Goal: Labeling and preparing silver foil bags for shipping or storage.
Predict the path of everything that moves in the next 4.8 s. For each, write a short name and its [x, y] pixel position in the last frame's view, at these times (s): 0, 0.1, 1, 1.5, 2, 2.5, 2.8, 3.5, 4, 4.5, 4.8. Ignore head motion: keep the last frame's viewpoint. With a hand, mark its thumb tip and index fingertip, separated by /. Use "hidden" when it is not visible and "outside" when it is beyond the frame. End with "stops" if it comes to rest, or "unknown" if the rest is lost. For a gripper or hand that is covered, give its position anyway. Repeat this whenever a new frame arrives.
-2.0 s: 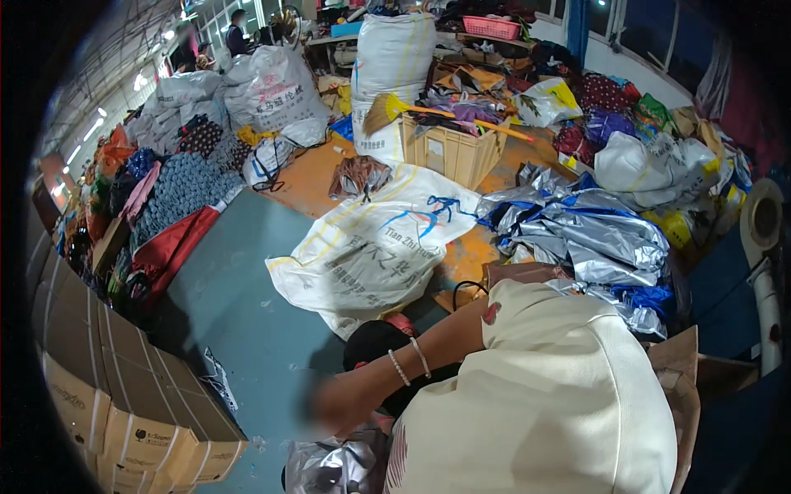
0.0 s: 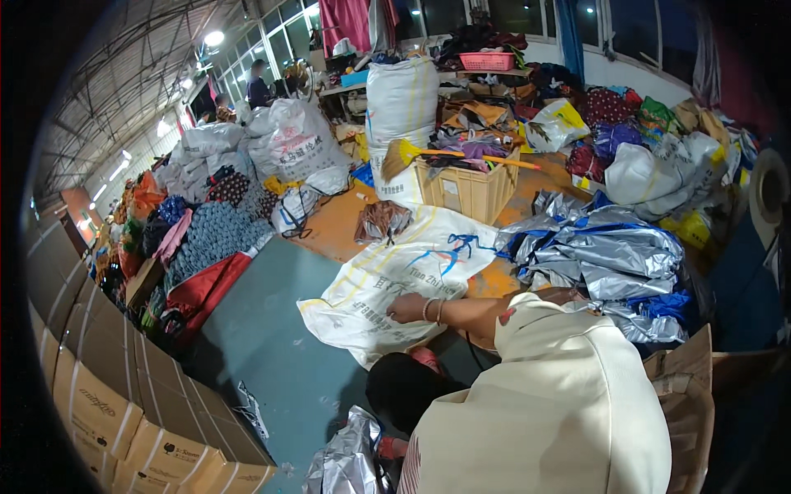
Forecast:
silver and blue foil fabric: [346, 459] [345, 465] outside outside outside outside outside outside outside outside outside
right hand: [381, 337]/[385, 344] [375, 349]/[377, 350] [335, 493]/outside [333, 487]/[326, 492] [307, 483]/[303, 480] [330, 472]/[324, 472] [330, 474]/[324, 472] [318, 349]/[314, 352] [334, 488]/[327, 492] [326, 469]/[318, 471] [329, 490]/outside

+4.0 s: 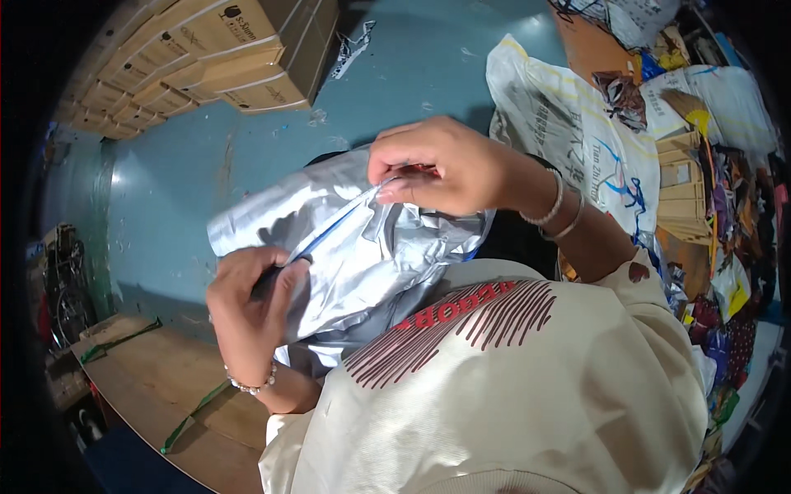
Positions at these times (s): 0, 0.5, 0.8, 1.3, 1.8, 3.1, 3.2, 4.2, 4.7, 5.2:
silver and blue foil fabric: [352, 247] [348, 237] [331, 244] [333, 240] [341, 239] stops
red-handled thread snips: hidden hidden [400, 205] [397, 190] [398, 188] [383, 222] [382, 220] [377, 218] [378, 177] [397, 198]
left hand: [308, 271]/[296, 259] [355, 231]/[339, 223] [358, 225]/[341, 218] [346, 232]/[326, 229] [345, 232]/[327, 237] [343, 244]/[332, 218] [343, 244]/[333, 218] [338, 244]/[332, 214] [338, 245]/[333, 215] [333, 243]/[323, 220]
right hand: [396, 201]/[386, 195] [427, 175]/[420, 166] [389, 196]/[377, 193] [385, 201]/[372, 194] [380, 185]/[373, 179] [386, 233]/[372, 213] [386, 233]/[372, 213] [387, 232]/[371, 215] [383, 211]/[365, 188] [394, 205]/[382, 193]

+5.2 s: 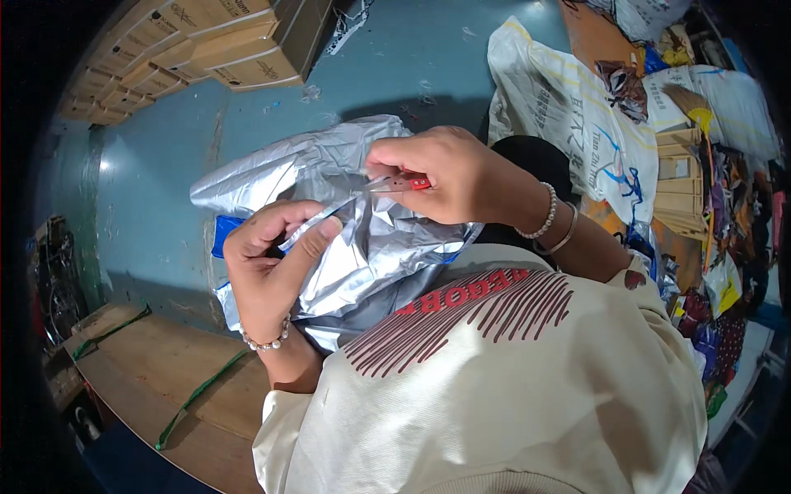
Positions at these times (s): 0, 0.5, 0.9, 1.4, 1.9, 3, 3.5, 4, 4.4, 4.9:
red-handled thread snips: [402, 183] [417, 199] [405, 181] [438, 177] [410, 142] hidden [402, 192] [421, 139] [416, 163] [396, 199]
left hand: [331, 232]/[321, 206] [349, 207]/[330, 191] [347, 204]/[327, 202] [333, 210]/[310, 218] [358, 208]/[349, 198] [364, 207]/[355, 193] [368, 206]/[362, 192] [362, 211]/[355, 198] [361, 212]/[351, 192] [355, 227]/[346, 202]
right hand: [398, 190]/[385, 177] [409, 200]/[407, 185] [395, 200]/[382, 178] [413, 198]/[401, 185] [383, 193]/[374, 173] [395, 179]/[391, 174] [403, 184]/[399, 169] [438, 154]/[418, 136] [420, 198]/[404, 179] [402, 215]/[394, 191]

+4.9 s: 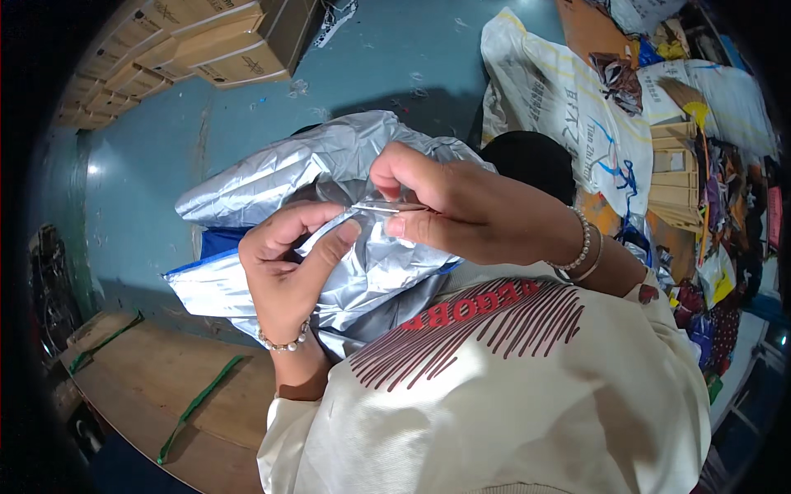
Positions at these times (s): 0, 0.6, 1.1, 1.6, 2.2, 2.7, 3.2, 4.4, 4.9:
red-handled thread snips: [398, 207] [393, 203] [405, 219] [392, 219] [429, 229] [415, 189] [398, 181] [384, 201] [392, 190]
left hand: [353, 237]/[342, 210] [339, 234]/[337, 216] [342, 232]/[335, 224] [311, 208]/[316, 205] [361, 241]/[336, 206] [376, 263]/[343, 222] [349, 242]/[331, 218] [335, 233]/[321, 225] [334, 228]/[318, 226]
right hand: [406, 226]/[396, 198] [388, 211]/[379, 195] [396, 230]/[396, 216] [387, 248]/[403, 241] [406, 248]/[403, 229] [420, 199]/[403, 152] [382, 209]/[365, 185] [369, 202]/[360, 199] [372, 193]/[363, 188]

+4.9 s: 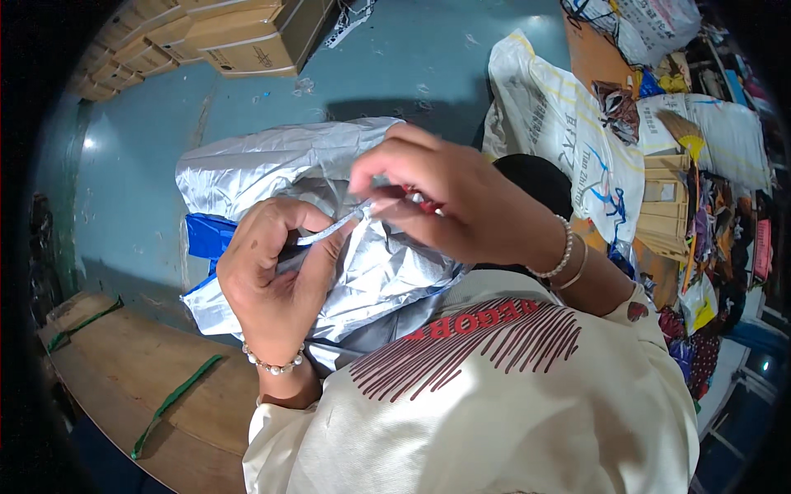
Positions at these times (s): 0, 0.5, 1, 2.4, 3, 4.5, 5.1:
red-handled thread snips: [408, 201] [448, 113] [382, 218] [431, 180] [430, 202] [396, 223] [401, 187]
left hand: [341, 234]/[327, 230] [346, 237]/[336, 217] [333, 238]/[331, 216] [321, 237]/[311, 211] [357, 227]/[346, 213] [337, 237]/[343, 217] [342, 239]/[344, 212]
right hand: [388, 202]/[378, 196] [428, 148]/[410, 158] [397, 234]/[408, 259] [425, 193]/[417, 175] [430, 204]/[417, 190] [405, 242]/[417, 270] [409, 223]/[416, 259]

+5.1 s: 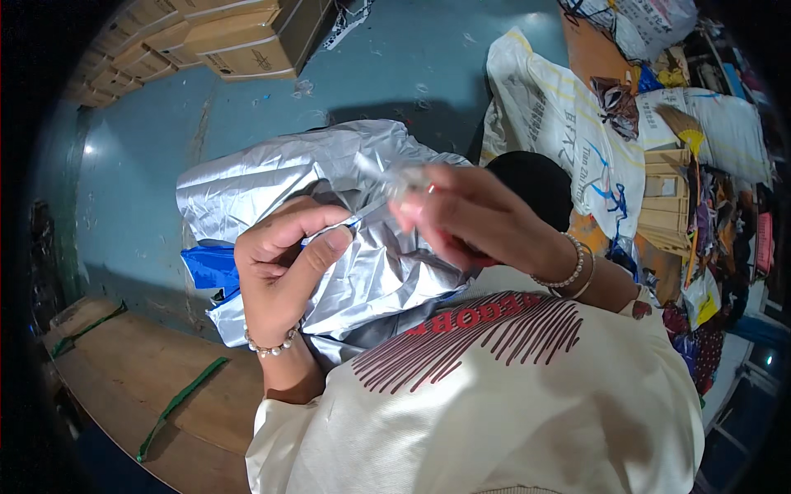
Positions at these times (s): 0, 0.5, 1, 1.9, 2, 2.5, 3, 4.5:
red-handled thread snips: [402, 185] [407, 186] [413, 186] [431, 163] [406, 205] [395, 200] [401, 208] [395, 200]

